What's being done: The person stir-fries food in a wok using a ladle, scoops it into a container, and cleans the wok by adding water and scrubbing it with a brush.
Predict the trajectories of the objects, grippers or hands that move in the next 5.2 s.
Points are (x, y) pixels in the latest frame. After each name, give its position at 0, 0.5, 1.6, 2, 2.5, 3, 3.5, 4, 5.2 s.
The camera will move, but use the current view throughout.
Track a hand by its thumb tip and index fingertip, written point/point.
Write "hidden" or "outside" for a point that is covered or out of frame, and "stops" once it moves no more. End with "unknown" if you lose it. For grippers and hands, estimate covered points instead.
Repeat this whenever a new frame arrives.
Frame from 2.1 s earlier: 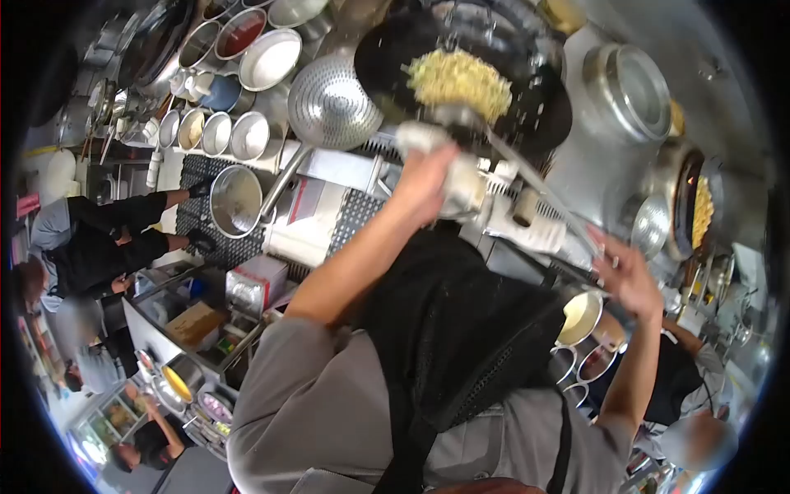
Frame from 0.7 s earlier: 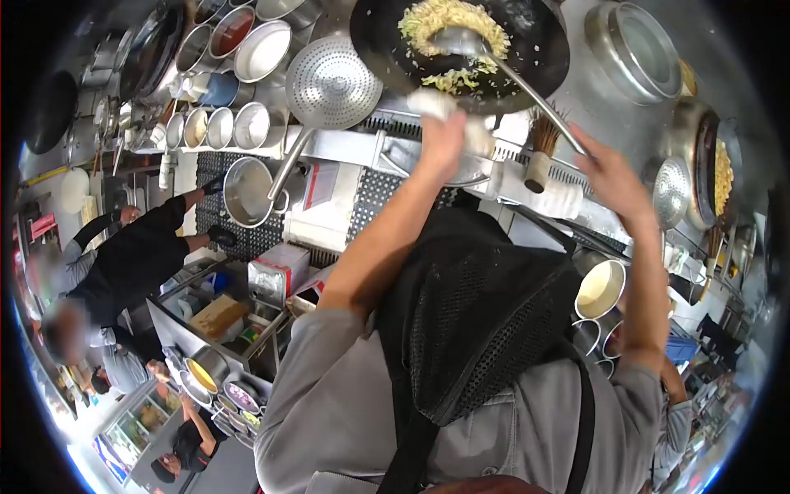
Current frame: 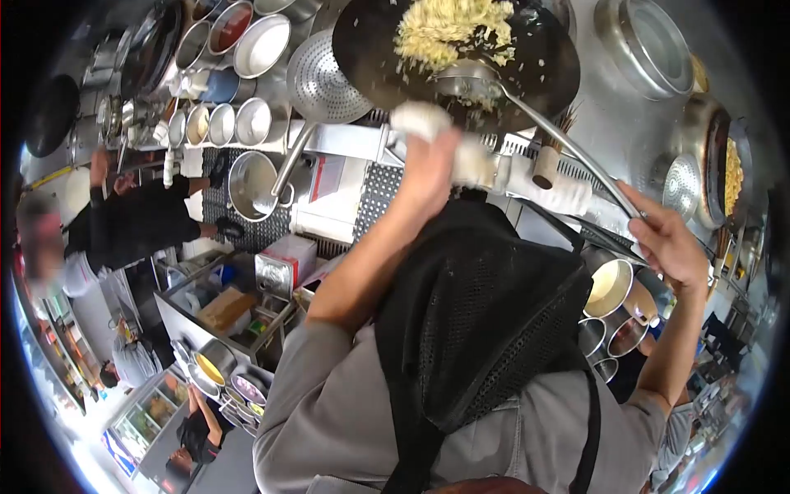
large black wok: (457, 56) (455, 41) (450, 60) (452, 46) (449, 42) (468, 0) outside outside outside
metal ladle with wooden handle: (555, 136) (550, 121) (533, 106) (537, 88) (526, 95) (551, 9) outside outside outside
white cloth: (441, 138) (443, 112) (427, 178) (432, 165) (432, 156) (449, 83) stops
left hand: (455, 137)/(456, 130) (452, 102)/(458, 107) (440, 164)/(436, 147) (443, 159)/(434, 137) (444, 152)/(438, 135) (459, 77)/(448, 73) (457, 77)/(443, 69) (460, 81)/(441, 74) (458, 75)/(436, 74)
right hand: (631, 228)/(621, 189) (621, 196)/(611, 162) (587, 185)/(584, 145) (578, 166)/(579, 130) (572, 174)/(572, 135) (586, 11)/(562, 5) outside unknown

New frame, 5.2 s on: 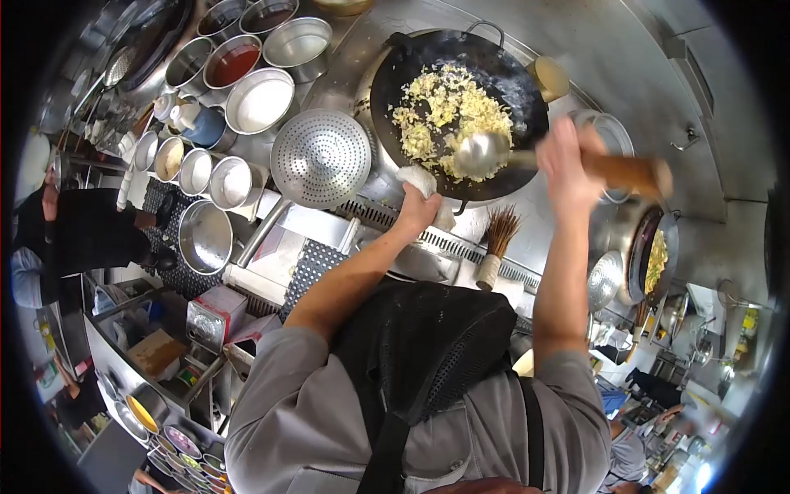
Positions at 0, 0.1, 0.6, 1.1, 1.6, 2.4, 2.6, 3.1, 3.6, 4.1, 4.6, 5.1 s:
metal ladle with wooden handle: (543, 161) (533, 178) (574, 146) (572, 117) (518, 93) (524, 142) (540, 178) (575, 135) (576, 110) (515, 95) (533, 135) (574, 184)
right hand: (555, 121)/(565, 157) (554, 148)/(553, 178) (610, 108)/(601, 133) (620, 96)/(608, 110) (546, 56)/(544, 80) (515, 119)/(522, 142) (553, 148)/(547, 176) (613, 98)/(602, 116) (628, 80)/(618, 99) (542, 53)/(544, 85) (512, 104)/(527, 132) (603, 149)/(598, 179)

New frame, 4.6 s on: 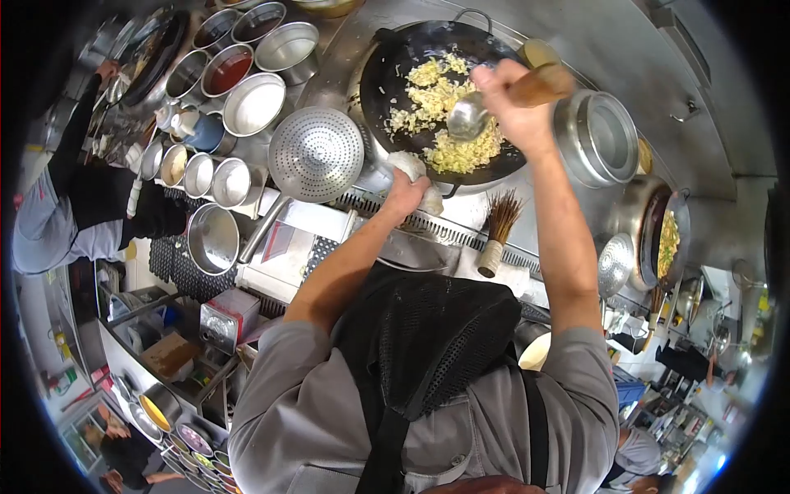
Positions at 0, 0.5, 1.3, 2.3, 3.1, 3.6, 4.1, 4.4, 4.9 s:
metal ladle with wooden handle: (500, 101) (552, 148) (532, 75) (463, 105) (536, 111) (549, 80) (508, 71) (510, 79) (502, 158)
right hand: (473, 72)/(494, 99) (579, 108)/(579, 141) (579, 51)/(570, 69) (430, 91)/(456, 110) (552, 76)/(548, 100) (579, 44)/(571, 62) (545, 39)/(540, 62) (533, 23)/(539, 56) (498, 150)/(510, 169)

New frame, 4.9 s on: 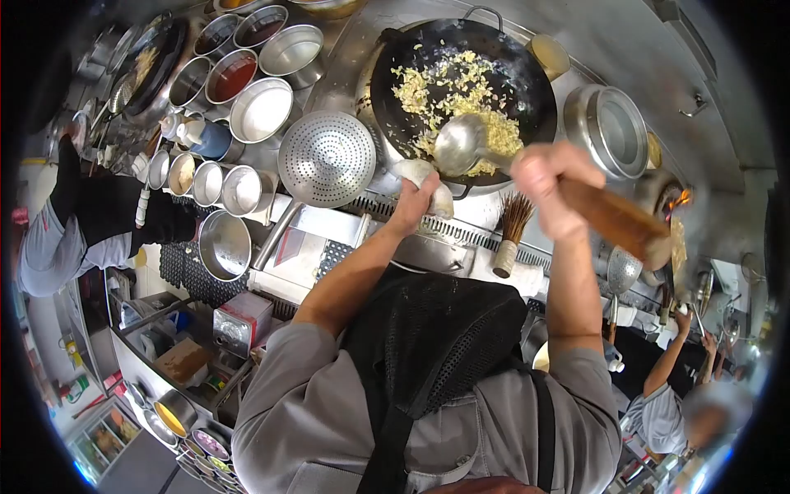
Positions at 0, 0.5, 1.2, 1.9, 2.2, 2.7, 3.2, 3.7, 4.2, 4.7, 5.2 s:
large black wok: (463, 103) (462, 101) (461, 99) (459, 125) (468, 137) (472, 162) (459, 108) (460, 105) stops
metal ladle with wooden handle: (525, 170) (531, 127) (519, 97) (560, 180) (549, 212) (588, 212) (536, 129) (550, 119) (561, 89) (512, 68) (510, 136)
white cloth: (422, 183) (431, 185) (429, 182) (428, 214) (450, 219) (452, 273) (442, 191) (439, 191) (436, 188) stops
left hand: (434, 176)/(425, 167) (443, 182)/(433, 173) (444, 180)/(439, 172) (434, 209)/(434, 204) (455, 219)/(455, 218) (457, 260)/(455, 244) (451, 190)/(447, 180) (452, 192)/(440, 180) (448, 187)/(436, 176) (447, 186)/(432, 173) (449, 186)/(437, 169)
right hand: (521, 163)/(531, 180) (546, 105)/(547, 125) (566, 77)/(554, 95) (605, 159)/(595, 182) (577, 196)/(568, 210) (622, 210)/(611, 217) (550, 95)/(552, 118) (584, 93)/(582, 112) (604, 47)/(600, 65) (533, 31)/(541, 63) (489, 126)/(508, 147)

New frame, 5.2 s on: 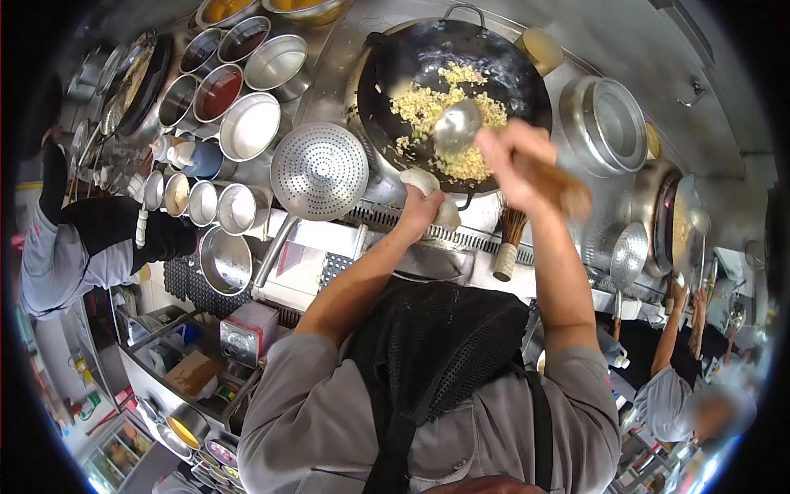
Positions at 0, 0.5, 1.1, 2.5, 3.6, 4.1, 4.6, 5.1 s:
large black wok: (454, 105) (452, 104) (452, 104) (454, 116) (462, 153) (453, 111) (452, 104) (450, 104)
metal ladle with wooden handle: (500, 151) (556, 147) (546, 101) (532, 213) (613, 239) (521, 166) (577, 123) (540, 75)
white cloth: (430, 194) (428, 193) (428, 192) (429, 202) (440, 261) (431, 198) stops
left hand: (443, 194)/(431, 176) (437, 190)/(423, 176) (438, 192)/(424, 181) (442, 191)/(437, 175) (446, 261)/(442, 245) (440, 202)/(428, 182) (442, 196)/(429, 179) (437, 197)/(433, 185)
right hand: (476, 142)/(498, 161) (579, 102)/(580, 132) (583, 49)/(579, 72) (543, 173)/(546, 200) (669, 246)/(655, 254) (544, 141)/(541, 163) (618, 93)/(603, 118) (583, 53)/(575, 70)

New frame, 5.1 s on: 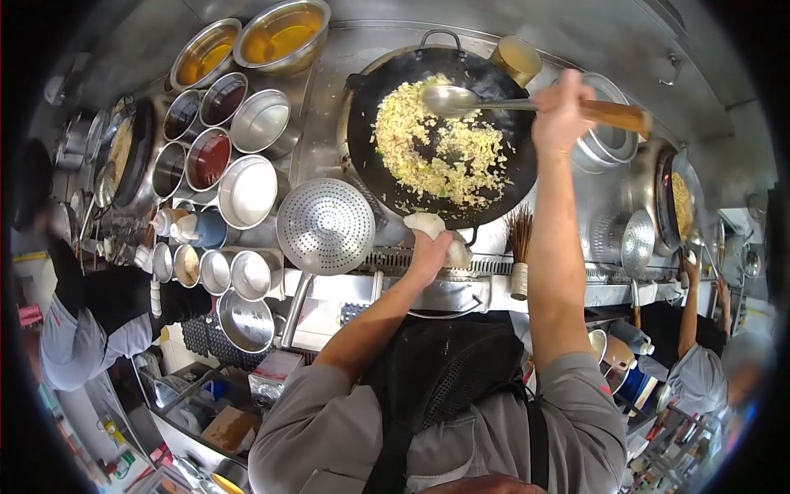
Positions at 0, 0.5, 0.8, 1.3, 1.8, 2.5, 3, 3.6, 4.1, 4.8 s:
large black wok: (442, 138) (449, 139) (457, 140) (449, 143) (444, 139) (442, 138) (443, 142) (449, 202) (468, 203) (465, 172)
metal ladle with wooden handle: (531, 105) (493, 149) (549, 266) (543, 186) (545, 147) (538, 128) (508, 134) (549, 287) (549, 259) (646, 260)
white cloth: (437, 235) (433, 232) (436, 240) (431, 230) (431, 232) (429, 231) (428, 231) (442, 275) (461, 289) (457, 251)
left hand: (445, 235)/(439, 223) (444, 232)/(433, 219) (450, 233)/(436, 213) (441, 231)/(428, 218) (444, 229)/(426, 219) (442, 229)/(424, 216) (443, 224)/(432, 219) (450, 267)/(446, 262) (471, 285)/(468, 277) (471, 243)/(468, 236)
right hand: (570, 74)/(564, 92) (476, 121)/(493, 143) (511, 294)/(536, 277) (550, 155)/(559, 178) (581, 118)/(573, 138) (576, 63)/(572, 85) (533, 70)/(537, 108) (557, 270)/(549, 279) (555, 240)/(555, 253) (707, 251)/(682, 260)

